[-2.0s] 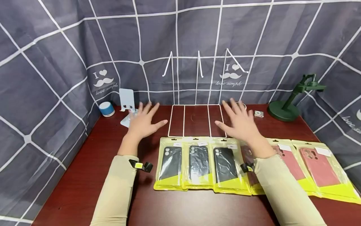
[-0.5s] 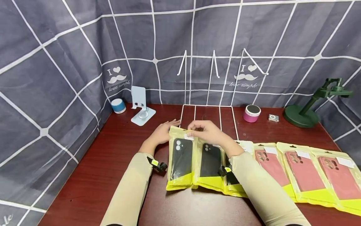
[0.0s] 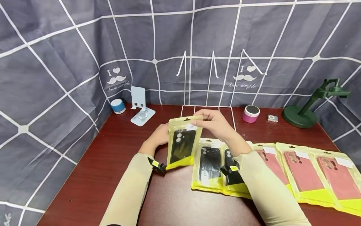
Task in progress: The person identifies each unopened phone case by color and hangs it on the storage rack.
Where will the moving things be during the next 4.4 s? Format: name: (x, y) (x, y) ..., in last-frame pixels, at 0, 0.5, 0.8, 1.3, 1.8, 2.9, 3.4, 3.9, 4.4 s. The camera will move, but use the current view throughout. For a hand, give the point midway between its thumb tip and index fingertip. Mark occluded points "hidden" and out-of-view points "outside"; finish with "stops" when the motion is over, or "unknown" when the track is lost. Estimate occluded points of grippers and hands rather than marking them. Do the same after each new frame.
black phone case in yellow pouch: (183, 143) (189, 127) (186, 115) (179, 102) (180, 100) (183, 86) (183, 82) stops
right hand: (194, 121) (199, 105) (196, 94) (189, 79) (190, 76) (192, 66) (193, 65) (199, 71) (207, 87)

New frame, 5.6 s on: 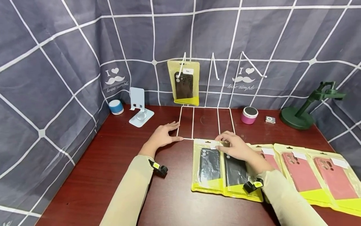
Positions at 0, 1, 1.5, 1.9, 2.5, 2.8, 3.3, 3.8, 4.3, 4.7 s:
black phone case in yellow pouch: (209, 166) (208, 166) (208, 170) (207, 170) (206, 175) (207, 174) (205, 165) (206, 162) stops
right hand: (218, 145) (218, 145) (219, 147) (217, 143) (213, 149) (216, 151) (216, 141) (218, 139) stops

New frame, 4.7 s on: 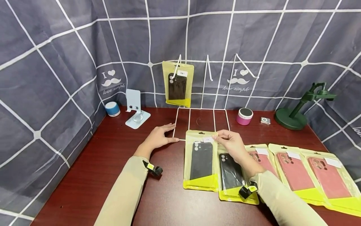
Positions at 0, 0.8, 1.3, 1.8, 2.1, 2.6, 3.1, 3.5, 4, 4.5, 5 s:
black phone case in yellow pouch: (201, 160) (196, 126) (176, 112) (169, 104) (170, 99) (173, 101) (174, 100) (173, 98) (175, 95) (178, 92) (179, 91)
right hand: (215, 137) (215, 114) (195, 94) (188, 83) (186, 80) (187, 82) (188, 83) (187, 83) (182, 96) (187, 98) (188, 97)

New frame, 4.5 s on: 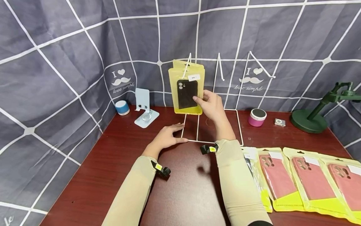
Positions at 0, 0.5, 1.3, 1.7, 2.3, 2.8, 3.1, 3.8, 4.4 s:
right hand: (197, 97) (198, 97) (194, 96) (195, 97) (195, 96) (196, 95) (198, 91) (214, 94) (232, 113)

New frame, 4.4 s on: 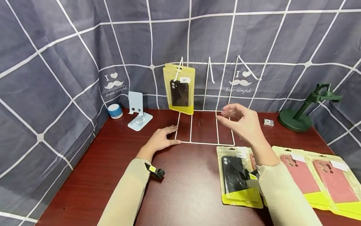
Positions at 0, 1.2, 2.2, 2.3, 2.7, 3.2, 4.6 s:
black phone case in yellow pouch: (235, 175) (235, 175) (236, 172) (236, 172) (236, 172) (236, 171) (233, 154)
right hand: (222, 114) (241, 152) (242, 150) (241, 150) (241, 150) (243, 146) (247, 127)

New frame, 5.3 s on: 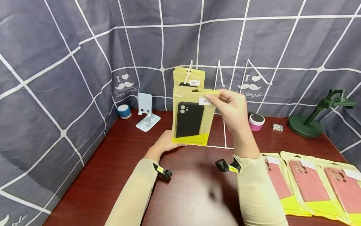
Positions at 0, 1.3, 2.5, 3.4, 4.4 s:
black phone case in yellow pouch: (191, 117) (184, 100) (189, 99) stops
right hand: (209, 96) (197, 88) (203, 84) (205, 84) (239, 113)

